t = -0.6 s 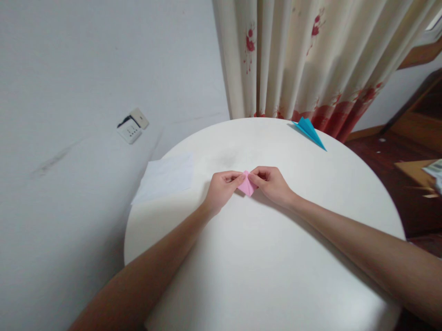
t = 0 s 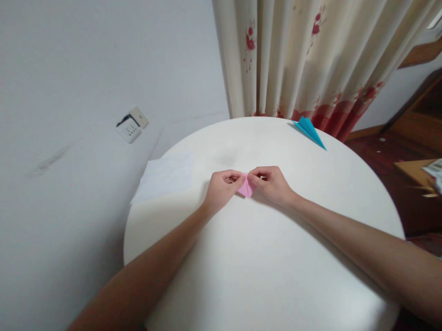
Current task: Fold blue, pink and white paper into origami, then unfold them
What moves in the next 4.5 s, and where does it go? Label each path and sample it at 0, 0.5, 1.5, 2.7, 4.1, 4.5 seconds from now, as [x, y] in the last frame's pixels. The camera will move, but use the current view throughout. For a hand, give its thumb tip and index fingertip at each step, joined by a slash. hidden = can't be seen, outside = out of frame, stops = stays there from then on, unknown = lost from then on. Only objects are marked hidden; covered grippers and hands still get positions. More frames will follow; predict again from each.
pink origami paper: [246, 186] [245, 187] [246, 186] [248, 182] [246, 169] [243, 172]
left hand: [247, 177]/[246, 179] [244, 178]/[245, 180] [243, 176]/[244, 179] [245, 174]/[247, 173] [232, 164]/[236, 162] [247, 178]/[240, 164]
right hand: [251, 177]/[247, 183] [252, 181]/[246, 185] [255, 180]/[250, 184] [250, 173]/[249, 177] [254, 165]/[255, 161] [247, 178]/[248, 166]

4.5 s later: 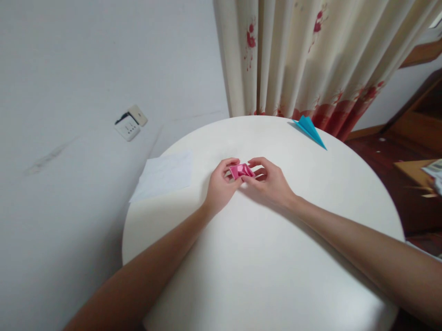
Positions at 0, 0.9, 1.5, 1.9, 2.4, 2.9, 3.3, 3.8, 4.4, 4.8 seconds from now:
pink origami paper: [242, 171] [242, 175] [242, 183] [243, 182] [242, 182] [265, 145] [292, 126] [292, 132] stops
white paper sheet: [163, 176] [163, 176] [163, 176] [163, 176] [163, 176] [163, 176] [163, 176] [163, 176] [163, 177] [203, 176]
left hand: [246, 177]/[239, 163] [233, 174]/[240, 167] [235, 168]/[237, 166] [222, 161]/[229, 163] [219, 161]/[227, 163] [220, 160]/[226, 162] [218, 159]/[225, 161] [215, 156]/[221, 156] [172, 169]/[167, 163] [211, 171]/[208, 165]
right hand: [246, 178]/[248, 166] [255, 176]/[248, 167] [251, 174]/[248, 174] [260, 168]/[256, 170] [258, 183]/[255, 185] [281, 149]/[275, 151] [303, 128]/[298, 132] [310, 121]/[307, 122] [256, 170]/[254, 175] [257, 171]/[254, 175]

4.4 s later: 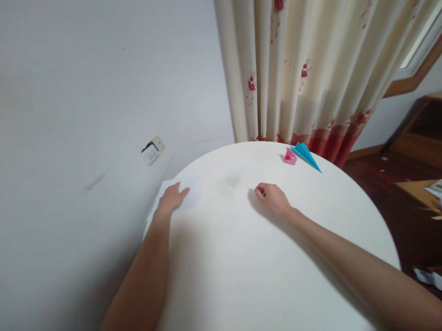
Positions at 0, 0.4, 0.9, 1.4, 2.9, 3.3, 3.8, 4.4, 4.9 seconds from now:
white paper sheet: [177, 196] [212, 196] [233, 200] [244, 200] [248, 201] [248, 201] [246, 193] [246, 186] [249, 174]
left hand: [186, 189]/[182, 184] [220, 191]/[217, 186] [222, 188]/[224, 182] [236, 203]/[230, 187] [239, 207]/[237, 189] [234, 198]/[237, 198] [232, 186]/[236, 186] [225, 181]/[228, 180] [226, 180]/[229, 182]
right hand: [259, 190]/[257, 195] [259, 191]/[258, 195] [258, 196]/[255, 192] [253, 206]/[253, 188] [257, 203]/[256, 186] [260, 194]/[258, 193] [260, 184]/[253, 182] [263, 178]/[271, 167] [262, 180]/[264, 180]

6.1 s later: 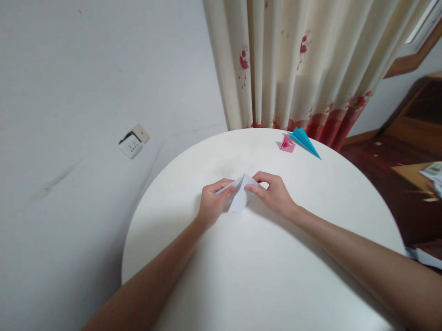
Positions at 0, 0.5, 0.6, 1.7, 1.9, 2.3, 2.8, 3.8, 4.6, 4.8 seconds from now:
white paper sheet: [240, 192] [240, 191] [241, 194] [242, 215] [239, 211] [241, 210] [234, 190] [243, 182] [238, 194] [243, 198]
left hand: [237, 187]/[240, 186] [244, 192]/[239, 181] [241, 190]/[238, 177] [241, 190]/[240, 199] [238, 187]/[238, 195] [243, 193]/[241, 202] [229, 181]/[231, 186] [233, 184]/[236, 187] [237, 188]/[237, 189] [240, 191]/[240, 191]
right hand: [246, 186]/[249, 188] [243, 191]/[240, 191] [245, 187]/[243, 189] [242, 196]/[249, 204] [242, 199]/[245, 203] [243, 195]/[246, 200] [241, 197]/[241, 195] [244, 192]/[247, 197] [241, 201]/[242, 202] [243, 191]/[243, 192]

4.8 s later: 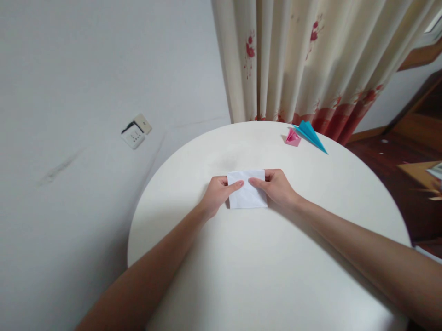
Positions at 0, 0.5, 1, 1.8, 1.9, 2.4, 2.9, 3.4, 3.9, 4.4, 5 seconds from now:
white paper sheet: [247, 189] [246, 191] [249, 194] [248, 193] [249, 190] [248, 191] [245, 182] [251, 173] [241, 183] [247, 177] [246, 186]
left hand: [245, 182]/[244, 182] [243, 179]/[244, 186] [244, 181]/[244, 186] [235, 171]/[237, 175] [234, 170]/[237, 173] [235, 171]/[237, 176] [243, 179]/[243, 183] [247, 183]/[247, 190] [241, 177]/[240, 177] [243, 179]/[241, 179] [245, 180]/[245, 179]
right hand: [248, 181]/[247, 183] [248, 181]/[250, 187] [258, 168]/[258, 179] [247, 186]/[246, 186] [247, 183]/[247, 184] [247, 184]/[246, 184] [246, 186]/[245, 185] [251, 178]/[251, 179] [246, 192]/[249, 195] [259, 167]/[265, 176] [249, 178]/[249, 181]

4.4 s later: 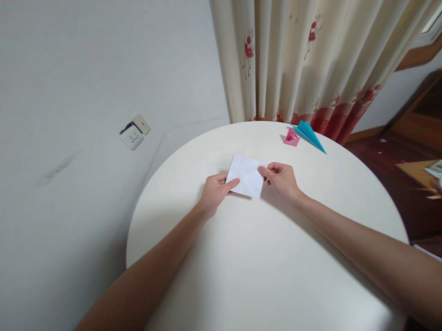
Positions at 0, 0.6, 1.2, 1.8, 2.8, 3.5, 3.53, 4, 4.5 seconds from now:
white paper sheet: [246, 177] [245, 185] [246, 184] [246, 186] [248, 192] [250, 192] [251, 192] [250, 191] [255, 193]
left hand: [242, 179]/[240, 179] [244, 180]/[243, 179] [236, 174]/[229, 171] [240, 178]/[242, 173] [245, 183]/[248, 181] [247, 186]/[240, 167] [247, 186]/[241, 169] [249, 187]/[244, 176] [246, 189]/[247, 182]
right hand: [258, 167]/[263, 175] [248, 178]/[248, 181] [250, 176]/[249, 179] [250, 177]/[248, 180] [250, 176]/[250, 185] [251, 174]/[252, 181] stops

